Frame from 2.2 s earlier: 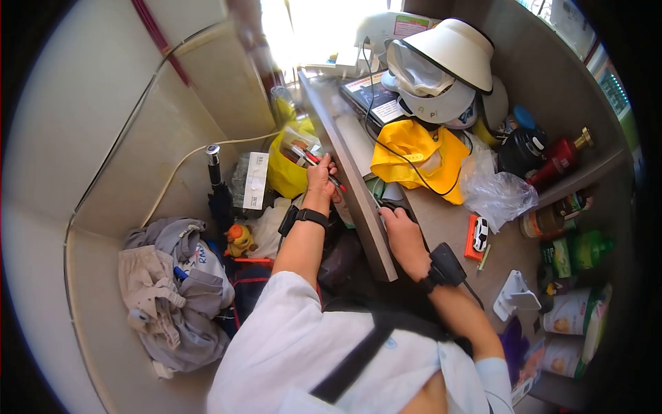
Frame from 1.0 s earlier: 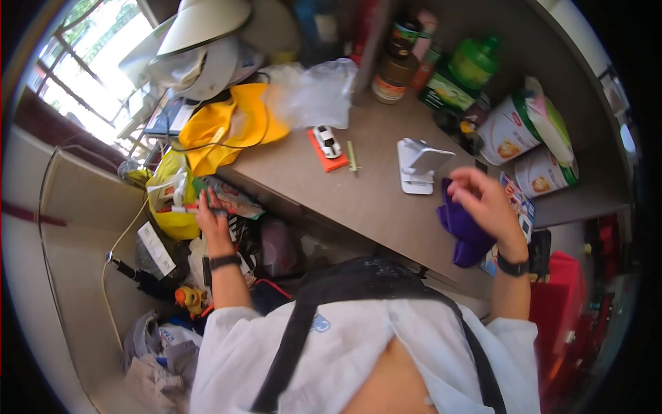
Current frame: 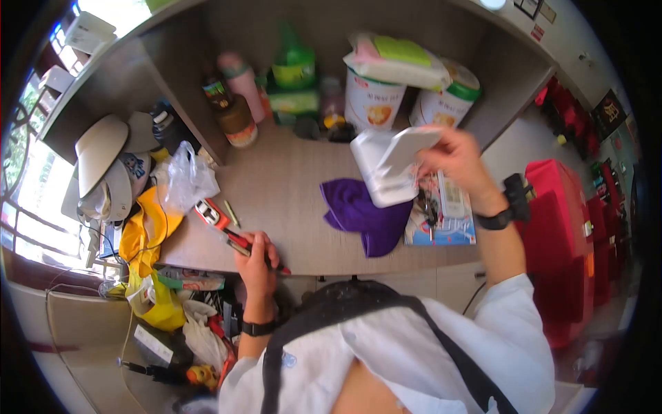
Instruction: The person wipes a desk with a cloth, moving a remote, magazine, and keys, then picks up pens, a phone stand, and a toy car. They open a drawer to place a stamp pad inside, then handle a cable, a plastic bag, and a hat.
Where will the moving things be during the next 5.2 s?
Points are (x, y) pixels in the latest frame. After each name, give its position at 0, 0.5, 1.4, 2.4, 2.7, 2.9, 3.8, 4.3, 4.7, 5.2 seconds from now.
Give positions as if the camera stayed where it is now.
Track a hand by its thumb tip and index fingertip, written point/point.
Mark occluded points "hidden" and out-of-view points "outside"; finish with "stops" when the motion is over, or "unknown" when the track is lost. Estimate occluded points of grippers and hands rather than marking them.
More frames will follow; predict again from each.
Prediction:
bunch of red and black pens: (246, 246) (250, 239) (223, 254) (195, 217) (183, 258) (173, 280) (191, 186) (155, 200) (198, 192) (139, 222)
white phone stand: (393, 164) (434, 132) (413, 138) stops
purple cloth: (367, 214) (367, 214) (352, 209) (275, 194) (253, 201) (253, 201) (253, 201) (253, 201) (248, 196) (174, 200)
white toy car on orange base: (210, 214) (210, 214) (210, 214) (210, 214) (210, 214) (201, 215) (236, 193) (273, 145) stops
clear plastic bag: (188, 178) (188, 178) (188, 178) (188, 178) (188, 178) (188, 178) (191, 175) (168, 176) (181, 180) (140, 196)
flat white pouch: hidden hidden hidden hidden hidden hidden (164, 205) (164, 205) (175, 188) (132, 200)
left hand: (259, 235)/(254, 242) (256, 228)/(253, 228) (229, 245)/(229, 246) (201, 220)/(192, 217) (185, 251)/(184, 243) (175, 269)/(172, 267) (198, 203)/(188, 195) (166, 198)/(157, 198) (202, 200)/(192, 197) (141, 208)/(136, 204)
right hand: (419, 153)/(412, 134) (450, 132)/(448, 125) (363, 233)/(346, 210) (278, 205)/(264, 189) (226, 229)/(213, 202) (206, 227)/(201, 204) (235, 210)/(231, 185) (269, 155)/(267, 129) (292, 219)/(274, 193) (203, 208)/(193, 188)

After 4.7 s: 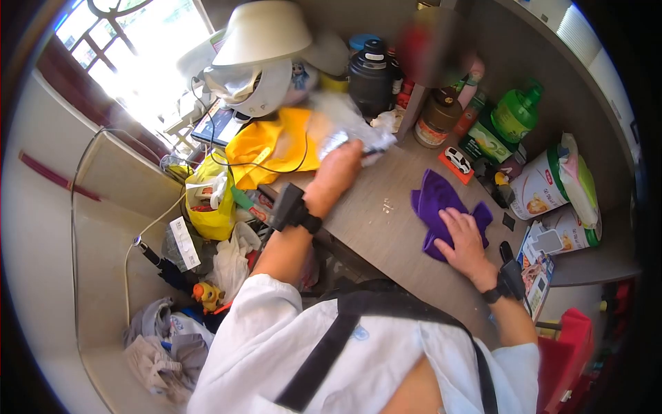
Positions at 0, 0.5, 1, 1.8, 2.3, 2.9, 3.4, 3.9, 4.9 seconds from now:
bunch of red and black pens: (364, 153) (276, 134) (383, 176) (287, 158) (345, 155) (390, 192) (287, 152) (264, 181) (270, 177)
purple cloth: (445, 210) (360, 151) (412, 205) (433, 220) (433, 220) (433, 220) (415, 210) (362, 146) (364, 143)
clear plastic bag: (346, 126) (291, 109) (389, 158) (340, 137) (367, 150) (490, 204) (503, 199) stops
flat white pouch: (367, 140) (300, 111) (361, 141) (388, 158) (388, 158) (381, 161) (336, 130) (295, 137) (299, 135)
left hand: (361, 162)/(354, 153) (291, 123)/(285, 114) (373, 185)/(366, 174) (304, 147)/(303, 145) (367, 166)/(359, 166) (388, 206)/(390, 188) (305, 143)/(302, 142) (270, 164)/(269, 162) (275, 161)/(274, 161)
right hand: (439, 244)/(444, 213) (360, 172)/(362, 145) (416, 226)/(408, 199) (365, 198)/(370, 160) (377, 160)/(363, 136) (482, 214)/(487, 176) (398, 231)/(396, 198) (356, 140)/(364, 115) (363, 133)/(374, 119)

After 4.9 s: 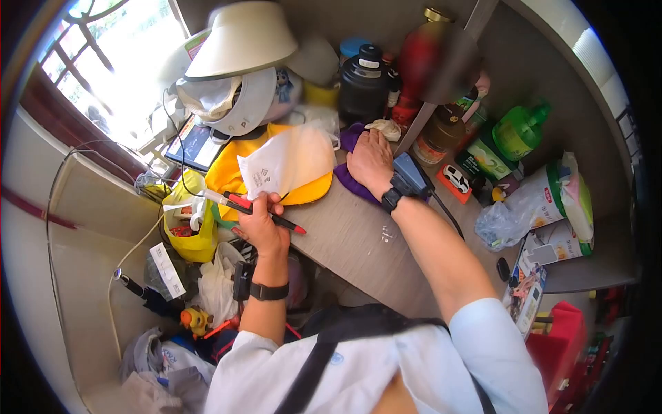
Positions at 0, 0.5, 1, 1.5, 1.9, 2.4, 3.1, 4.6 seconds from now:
bunch of red and black pens: (257, 210) (257, 208) (257, 208) (255, 207) (259, 206) (255, 208) (255, 204) (173, 149)
purple cloth: (358, 164) (395, 225) (423, 261) (423, 261) (423, 261) (417, 251) (374, 300) (392, 264)
flat white pouch: (288, 160) (293, 164) (295, 158) (295, 160) (299, 161) (281, 158) (287, 155) (210, 51)
yellow cap: (259, 166) (259, 166) (259, 166) (259, 166) (259, 166) (259, 166) (260, 181) (243, 119)
crumpled cream tissue: (385, 128) (380, 174) (399, 211) (399, 211) (409, 203) (468, 174) stops
left hand: (261, 191)/(260, 191) (265, 192)/(260, 193) (265, 191)/(261, 191) (265, 191)/(261, 191) (267, 189)/(265, 190) (255, 192)/(250, 186) (261, 188)/(258, 184) (184, 117)/(188, 124)
right hand: (356, 151)/(367, 135) (379, 229)/(379, 202) (398, 192)/(399, 177) (372, 214)/(368, 205) (429, 205)/(427, 194) (415, 280)/(414, 245) (377, 309)/(371, 283) (398, 275)/(400, 250)

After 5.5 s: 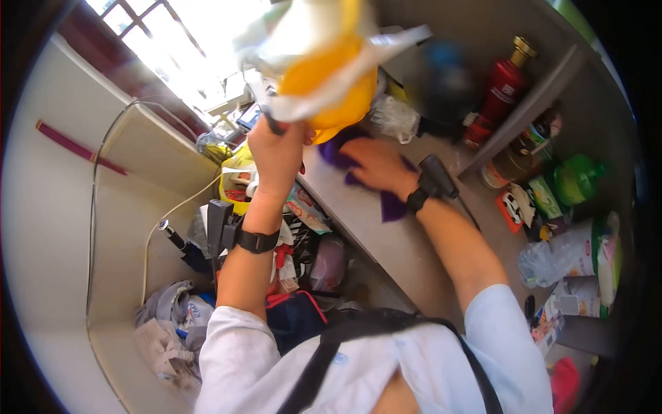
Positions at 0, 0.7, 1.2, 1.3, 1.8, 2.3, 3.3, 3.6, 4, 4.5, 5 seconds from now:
bunch of red and black pens: (271, 119) (389, 168) (361, 220) (372, 239) (410, 231) (414, 239) (502, 233) (412, 341) (440, 370) (448, 369) (455, 383)
purple cloth: (362, 166) (446, 327) (492, 325) (503, 329) (424, 297) (496, 295) (504, 319) (499, 298) (479, 326) outside hidden
flat white pouch: (346, 75) (409, 195) (396, 196) stops
yellow cap: (326, 88) (400, 142) stops
wooden desk drawer: hidden hidden hidden hidden hidden hidden (423, 324) (423, 324) (423, 324) (434, 333) (410, 381)
left hand: (301, 114)/(301, 118) (381, 194)/(386, 165) (387, 214)/(386, 202) (393, 230)/(393, 223) (424, 235)/(424, 231) (424, 231)/(438, 224) (498, 245)/(502, 235) (405, 343)/(418, 338) (433, 372)/(446, 368) (439, 370)/(447, 367) (438, 390)/(448, 381)
right hand: (354, 171)/(345, 151) (444, 350)/(441, 336) (522, 314)/(505, 310) (537, 317)/(519, 317) (421, 319)/(421, 301) (508, 285)/(507, 267) (510, 322)/(527, 307) (500, 297)/(512, 282) (465, 349)/(479, 333) outside (443, 408)/(443, 406)

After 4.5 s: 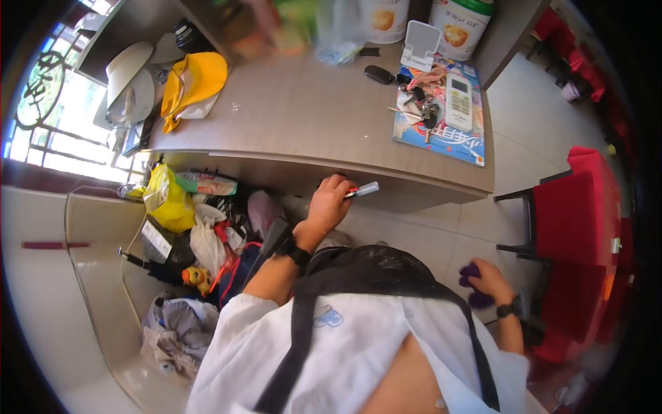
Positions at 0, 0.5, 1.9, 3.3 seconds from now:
bunch of red and black pens: (358, 191) (335, 183) hidden hidden
purple cloth: (475, 286) hidden (241, 97) (249, 110)
wooden desk drawer: (331, 178) (327, 230) hidden (273, 166)
left hand: (349, 199)/(351, 189) (325, 203)/(321, 184) (238, 142)/(212, 129) (294, 297)/(298, 295)
right hand: (472, 278)/(474, 262) (452, 259)/(453, 259) (244, 82)/(247, 62) (258, 109)/(248, 92)

